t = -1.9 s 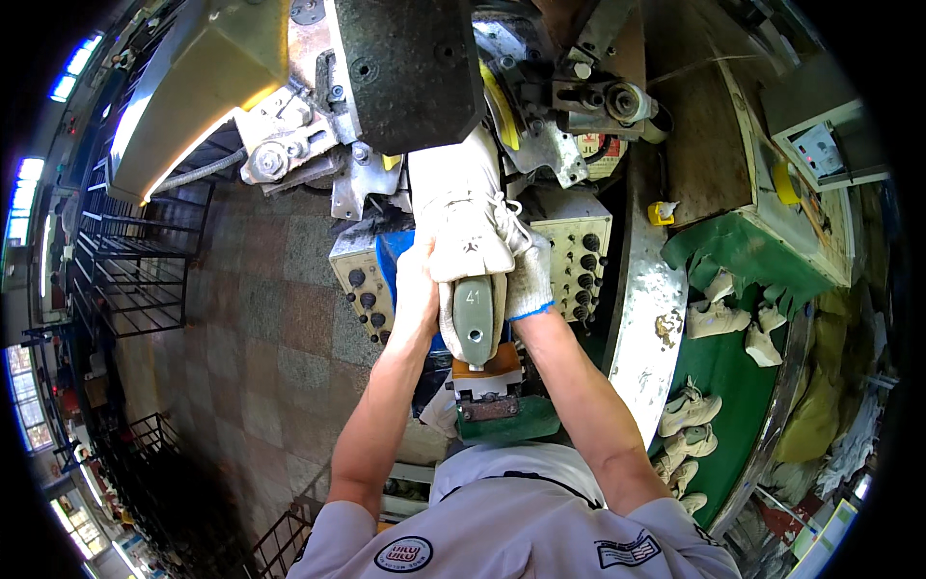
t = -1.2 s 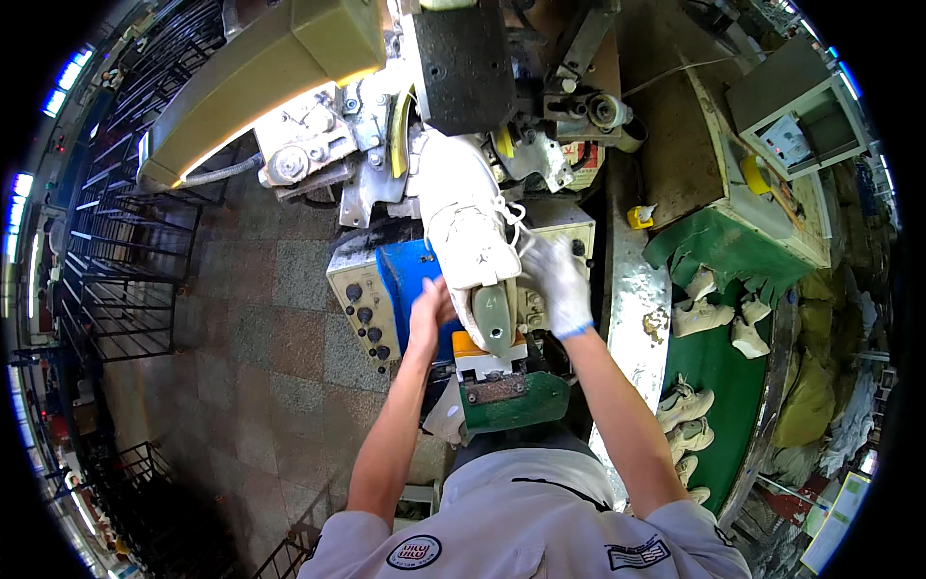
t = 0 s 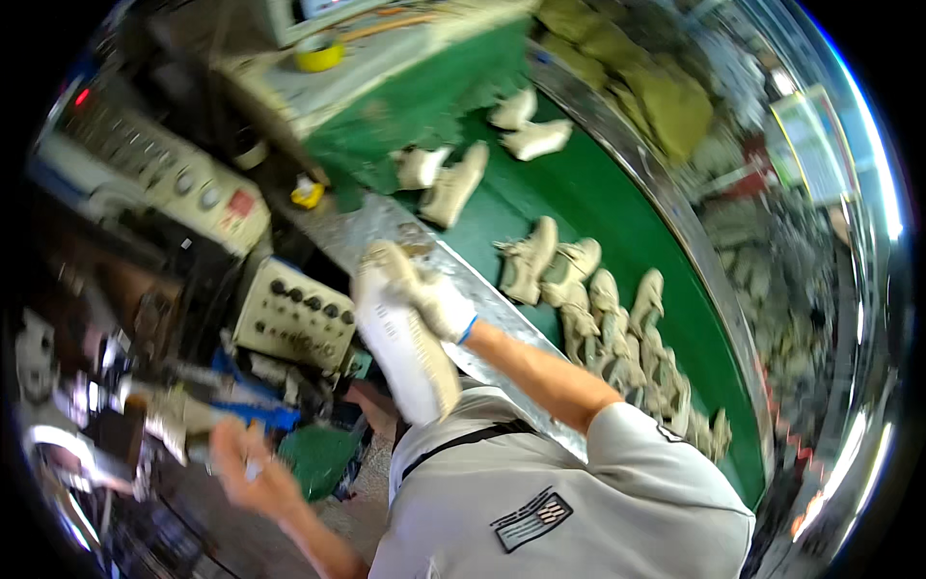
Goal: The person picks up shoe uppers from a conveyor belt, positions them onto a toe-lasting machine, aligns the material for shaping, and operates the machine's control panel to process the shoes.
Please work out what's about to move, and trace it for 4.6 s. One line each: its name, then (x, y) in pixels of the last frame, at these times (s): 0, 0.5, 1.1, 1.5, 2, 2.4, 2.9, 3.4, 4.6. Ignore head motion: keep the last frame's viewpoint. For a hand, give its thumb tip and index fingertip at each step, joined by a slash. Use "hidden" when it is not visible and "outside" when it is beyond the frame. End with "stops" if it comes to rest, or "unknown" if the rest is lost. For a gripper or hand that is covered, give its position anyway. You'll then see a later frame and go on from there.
beige sneaker upper on last: (404, 336) (559, 277) (577, 284) stops
beige sneaker upper on last: (181, 420) (181, 420) (192, 431) (223, 438) hidden hidden hidden (322, 439) (379, 325)
beige sneaker upper on last: (454, 185) (454, 185) (455, 233) (266, 378) (190, 426) (178, 422) stops
left hand: (253, 434)/(234, 421) (193, 443)/(188, 449) (210, 444)/(198, 445) (233, 476)/(227, 465) (172, 426)/(171, 419) (187, 425)/(191, 405) (233, 425)/(231, 416) (303, 417)/(294, 413) (196, 476)/(188, 470)
right hand: (399, 288)/(394, 275) (538, 215)/(559, 217) (466, 246)/(451, 245) (294, 349)/(282, 350) (193, 397)/(190, 384) (182, 390)/(184, 386) (215, 369)/(215, 359) (306, 337)/(307, 329) (355, 287)/(357, 280)

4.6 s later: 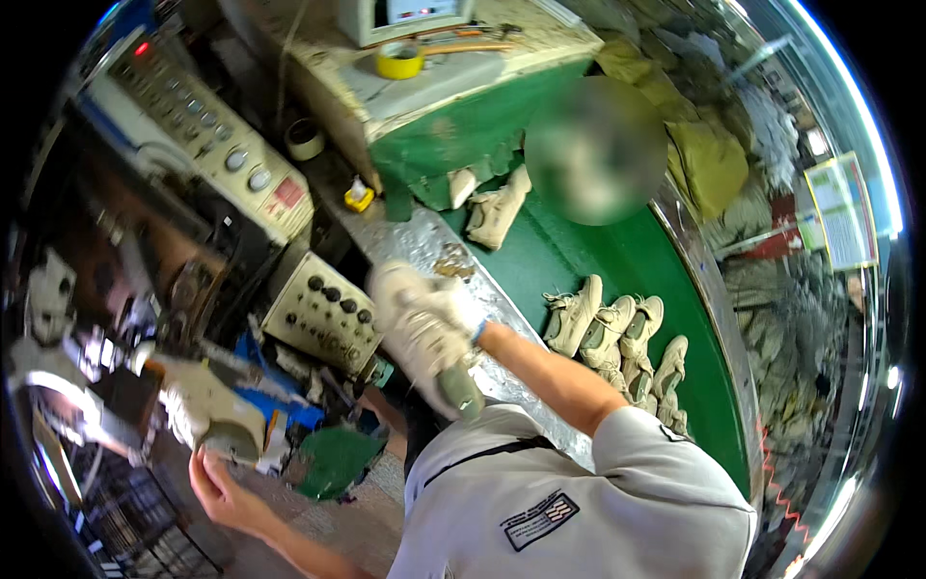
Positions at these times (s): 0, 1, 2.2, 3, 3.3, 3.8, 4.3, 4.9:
beige sneaker upper on last: (424, 340) (590, 325) stops
beige sneaker upper on last: (210, 410) (192, 402) (283, 483) (355, 467) (286, 512) (560, 316) (555, 294) (555, 294)
beige sneaker upper on last: (498, 208) (417, 310) (204, 390) (207, 400) stops
beige sneaker upper on last: (600, 203) (600, 203) (600, 203) (600, 203) (600, 203) (600, 203) (616, 220) (503, 294)
left hand: (208, 452)/(198, 443) (223, 427)/(211, 421) (211, 394)/(216, 376) (341, 444)/(339, 434) (281, 525)/(280, 509) (199, 454)/(195, 452) (285, 341)/(273, 349) (219, 401)/(215, 409)
right hand: (410, 300)/(409, 292) (437, 309)/(418, 309) (210, 361)/(210, 356) (339, 340)/(344, 326) (330, 394)/(321, 378) (578, 286)/(567, 291) (596, 221)/(608, 239) (521, 282)/(490, 276)

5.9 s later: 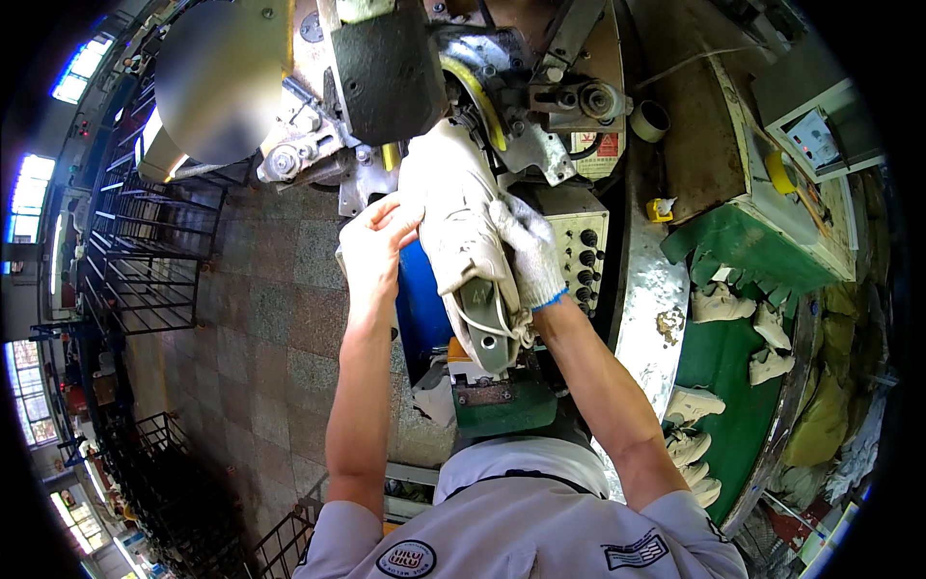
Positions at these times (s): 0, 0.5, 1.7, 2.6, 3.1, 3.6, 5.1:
beige sneaker upper on last: (434, 395) (434, 395) (389, 402) (690, 423) stops
beige sneaker upper on last: (466, 243) (457, 224) (441, 242) (401, 215) (457, 232) (433, 239) (447, 392)
beige sneaker upper on last: (721, 304) (721, 304) (721, 304) (720, 320) (652, 380) (561, 337) (454, 229)
left hand: (420, 210)/(407, 195) (423, 214)/(457, 214) (406, 366)/(409, 350) (413, 236)/(388, 226) (481, 275)/(441, 250) (443, 294)/(418, 252) (465, 326)/(465, 316)
right hand: (495, 204)/(484, 195) (488, 187)/(477, 196) (618, 364)/(602, 339) (718, 314)/(717, 328) (661, 379)/(640, 372) (587, 324)/(565, 309) (559, 274)/(553, 254)

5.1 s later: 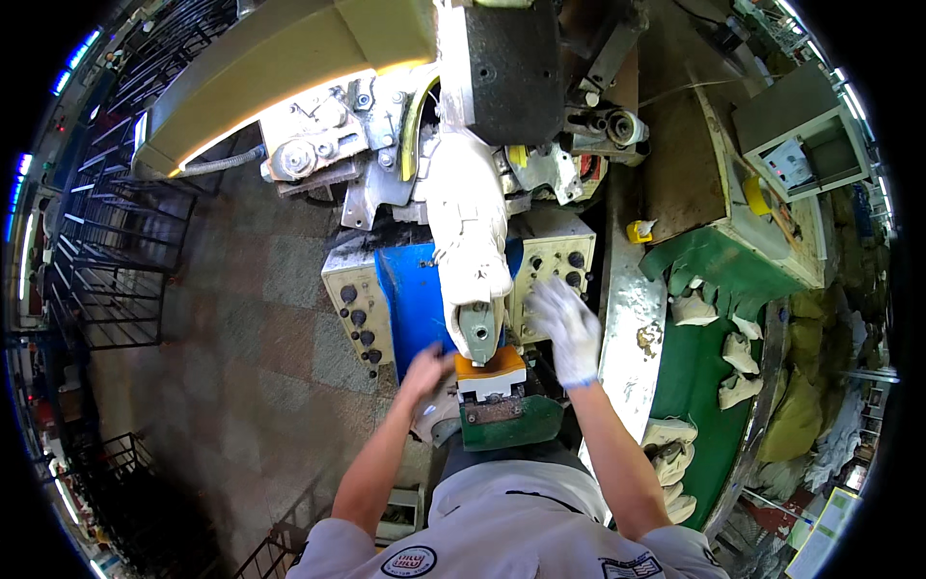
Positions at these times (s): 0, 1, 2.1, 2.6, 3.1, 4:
beige sneaker upper on last: (437, 415) (665, 407) (694, 422) (694, 422) (694, 422) hidden
beige sneaker upper on last: (469, 246) (469, 246) (468, 254) (468, 241) (638, 400) hidden
left hand: (454, 348)/(452, 338) (401, 310)/(379, 292) (489, 295)/(448, 271) (492, 293)/(449, 268) (548, 400)/(557, 397) (504, 371)/(494, 364)
right hand: (561, 297)/(550, 277) (703, 396)/(687, 388) (616, 329)/(608, 317) (594, 318)/(571, 307) (678, 354)/(649, 326) (618, 91)/(621, 91)

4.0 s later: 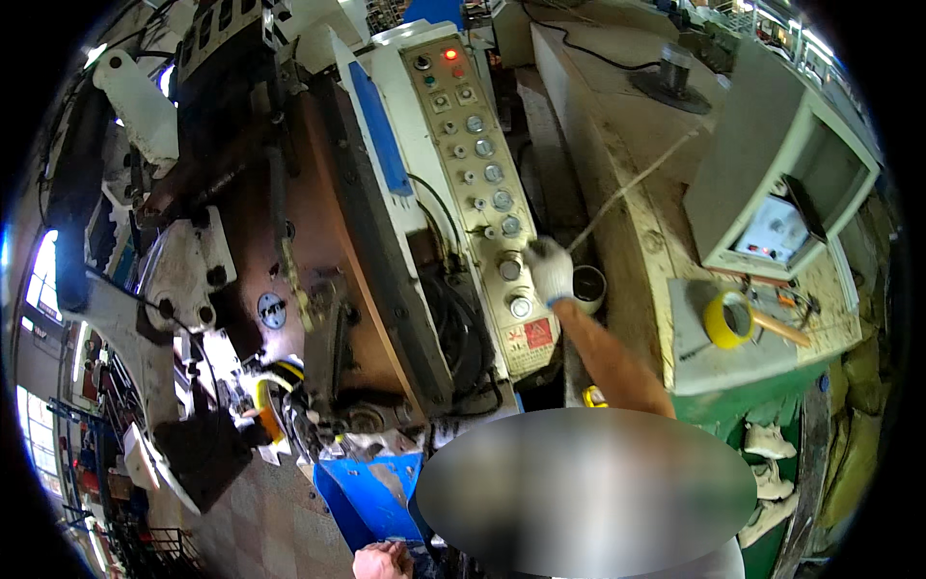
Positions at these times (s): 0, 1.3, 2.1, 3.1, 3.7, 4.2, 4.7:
beige sneaker upper on last: (689, 487) (689, 487) (689, 487) (689, 487) (689, 487) (689, 487) (671, 537)
left hand: (410, 559)/(404, 552) (394, 524)/(386, 522) (394, 526)/(385, 523) (400, 544)/(392, 542) (406, 561)/(400, 559) (396, 555)/(383, 549) (388, 551)/(380, 548)
right hand: (524, 251)/(534, 244) (460, 104)/(469, 89) (461, 103)/(469, 90) (462, 107)/(478, 87) (499, 240)/(507, 229) (656, 522)/(647, 529) (662, 544)/(659, 529)

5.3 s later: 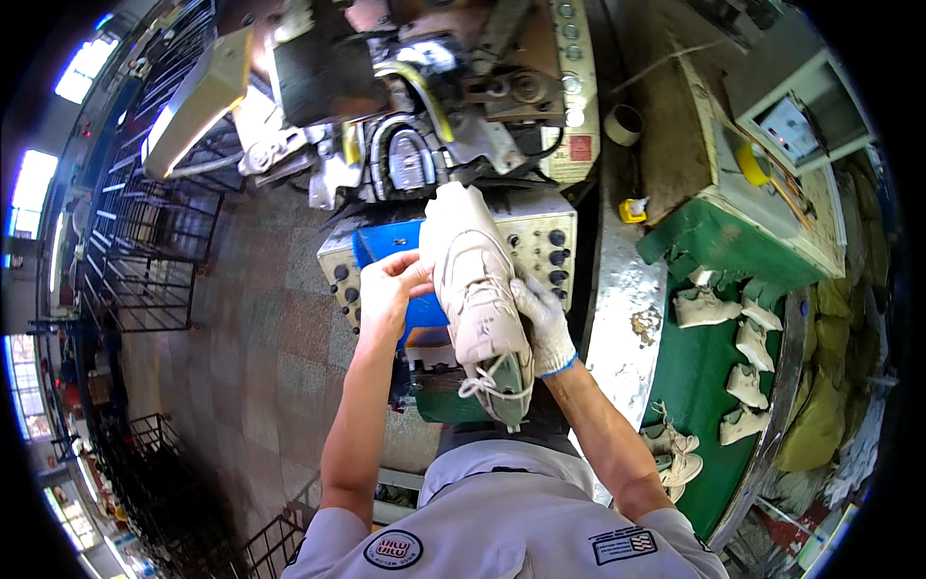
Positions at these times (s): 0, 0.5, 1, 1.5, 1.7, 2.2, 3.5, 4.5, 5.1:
beige sneaker upper on last: (477, 301) (417, 226) (418, 225) (412, 213) (401, 217) hidden (412, 230) (398, 317) hidden
beige sneaker upper on last: (744, 424) (744, 424) (744, 424) (744, 424) (744, 424) (727, 433) (538, 320) (427, 233) (430, 235)
left hand: (430, 260)/(428, 253) (387, 217)/(379, 202) (408, 232)/(424, 222) (384, 230)/(396, 221) (343, 254)/(358, 240) (374, 230)/(361, 224) (439, 274)/(411, 257) (392, 219)/(407, 216) (407, 220)/(420, 214)
right hand: (513, 282)/(497, 267) (452, 200)/(444, 194) (452, 204)/(444, 206) (457, 210)/(451, 207) (627, 315)/(617, 304) (721, 440)/(718, 461) (582, 316)/(553, 305) (453, 194)/(441, 193) (453, 199)/(441, 214)

